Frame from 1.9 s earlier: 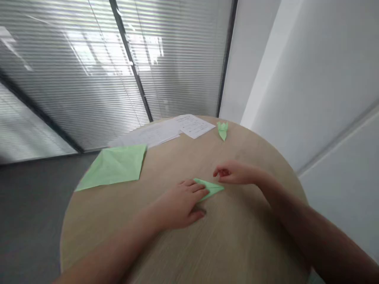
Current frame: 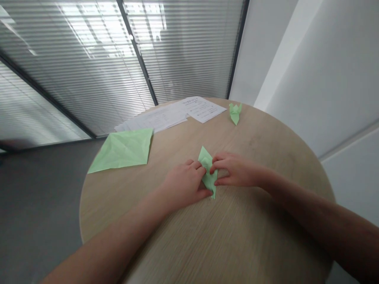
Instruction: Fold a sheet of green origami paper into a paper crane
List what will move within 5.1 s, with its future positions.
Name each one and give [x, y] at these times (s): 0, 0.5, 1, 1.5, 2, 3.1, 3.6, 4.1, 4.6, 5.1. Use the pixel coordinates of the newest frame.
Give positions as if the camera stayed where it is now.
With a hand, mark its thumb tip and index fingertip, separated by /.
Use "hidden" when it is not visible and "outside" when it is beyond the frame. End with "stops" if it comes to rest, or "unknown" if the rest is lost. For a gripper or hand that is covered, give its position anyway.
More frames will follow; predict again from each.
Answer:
folded green origami paper: [208, 172] [208, 173] [210, 175] [210, 174] [223, 185] [225, 197] [225, 195] [214, 187] [208, 187] [209, 183]
left hand: [211, 193]/[206, 177] [205, 189]/[206, 180] [201, 171]/[198, 173] [199, 181]/[200, 178] [194, 172]/[198, 172] [205, 183]/[196, 174] [204, 176]/[195, 179] [208, 158]/[210, 163] [203, 155]/[207, 167] [199, 153]/[204, 151]
right hand: [215, 185]/[212, 176] [216, 185]/[211, 178] [216, 175]/[221, 176] [214, 173]/[211, 173] [213, 173]/[209, 169] [211, 180]/[219, 179] [218, 179]/[216, 177] [213, 163]/[213, 165] [205, 171]/[209, 162] [205, 170]/[195, 164]

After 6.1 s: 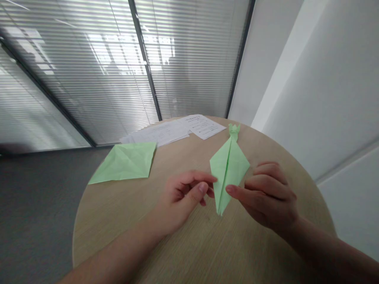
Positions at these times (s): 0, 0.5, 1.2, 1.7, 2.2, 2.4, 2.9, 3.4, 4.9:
folded green origami paper: [228, 172] [210, 153] [208, 153] [213, 150] [204, 156] [203, 157] [196, 159] [211, 194] [214, 208]
left hand: [210, 186]/[217, 183] [209, 181]/[206, 179] [209, 179]/[206, 178] [208, 180]/[206, 181] [207, 174]/[206, 174] [206, 173]/[204, 175] [202, 170]/[200, 172] [203, 170]/[200, 164] [209, 175]/[207, 178]
right hand: [235, 187]/[228, 193] [219, 185]/[213, 181] [218, 185]/[212, 173] [214, 184]/[215, 160] [212, 182]/[218, 150] [211, 182]/[218, 150] [213, 175]/[210, 170] [221, 173]/[215, 175] [216, 182]/[209, 179]

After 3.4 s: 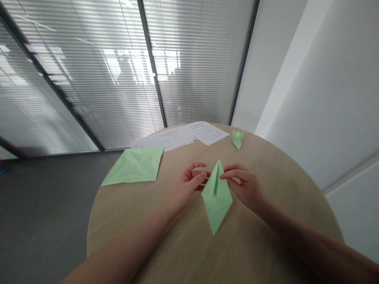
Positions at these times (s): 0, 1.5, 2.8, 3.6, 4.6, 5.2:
folded green origami paper: [217, 197] [219, 210] [207, 214] [205, 217] [207, 215] [206, 209]
left hand: [209, 174]/[206, 168] [215, 178]/[213, 182] [214, 181]/[214, 181] [209, 185]/[213, 191] [212, 183]/[214, 185] [210, 176]/[205, 167]
right hand: [226, 177]/[220, 179] [221, 185]/[215, 182] [215, 184]/[208, 184] [214, 185]/[210, 184] [214, 185]/[211, 182] [213, 183]/[209, 181]

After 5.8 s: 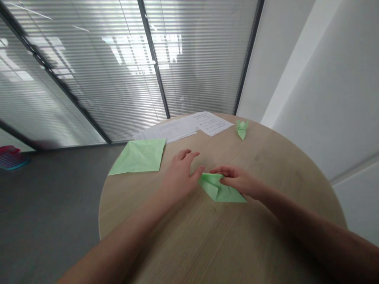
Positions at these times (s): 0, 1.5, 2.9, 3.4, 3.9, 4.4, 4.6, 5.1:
folded green origami paper: [220, 189] [217, 198] [216, 198] [217, 199] [218, 199] [217, 199] [217, 201] [214, 201]
left hand: [201, 167]/[200, 155] [220, 239]/[222, 215] [222, 240]/[221, 211] [224, 244]/[222, 210] [221, 246]/[220, 211] [203, 246]/[204, 212] [216, 257]/[213, 219] [205, 242]/[205, 212]
right hand: [218, 183]/[208, 175] [223, 195]/[216, 197] [223, 195]/[216, 196] [223, 197]/[217, 199] [223, 198]/[220, 198] [223, 195]/[219, 198] [224, 195]/[219, 199] [218, 204]/[219, 202]

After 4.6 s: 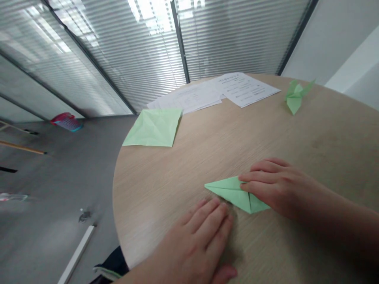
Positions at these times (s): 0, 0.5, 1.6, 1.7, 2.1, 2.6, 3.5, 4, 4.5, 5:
folded green origami paper: [240, 194] [237, 195] [238, 201] [239, 201] [238, 201] [239, 201] [238, 202] [236, 202] [239, 200] [242, 192]
left hand: [234, 269]/[233, 218] [220, 245]/[223, 207] [218, 276]/[231, 224] [218, 276]/[231, 225] [219, 276]/[230, 223] [220, 282]/[229, 222] [226, 280]/[228, 226] [214, 269]/[218, 228] [218, 274]/[233, 227] outside/[239, 225]
right hand: [252, 190]/[243, 191] [242, 200]/[243, 197] [245, 201]/[251, 207] [246, 201]/[251, 207] [247, 200]/[250, 207] [247, 202]/[250, 207] [245, 203]/[252, 207] [244, 204]/[251, 207] [245, 201]/[254, 204] [256, 197]/[262, 193]

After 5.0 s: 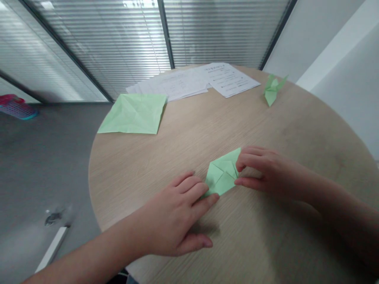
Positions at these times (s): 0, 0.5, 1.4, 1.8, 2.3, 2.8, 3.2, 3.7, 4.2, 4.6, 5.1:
folded green origami paper: [223, 174] [216, 174] [215, 173] [213, 177] [210, 173] [211, 156] [214, 148] [214, 148] [214, 148] [218, 141] [212, 140]
left hand: [218, 251]/[220, 202] [217, 242]/[224, 198] [212, 269]/[227, 222] [207, 185]/[205, 165] [200, 165]/[200, 161] [206, 152]/[210, 136] [209, 147]/[210, 122] [213, 147]/[212, 139] [210, 143]/[212, 143] [205, 138]/[203, 123] [211, 145]/[210, 151]
right hand: [235, 177]/[240, 174] [225, 179]/[233, 173] [227, 164]/[229, 166] [224, 169]/[226, 162] [219, 172]/[221, 165] [222, 155]/[229, 156] [222, 148]/[230, 145] [218, 152]/[213, 139] [221, 147]/[213, 143] [225, 146]/[219, 150] [223, 146]/[226, 120]

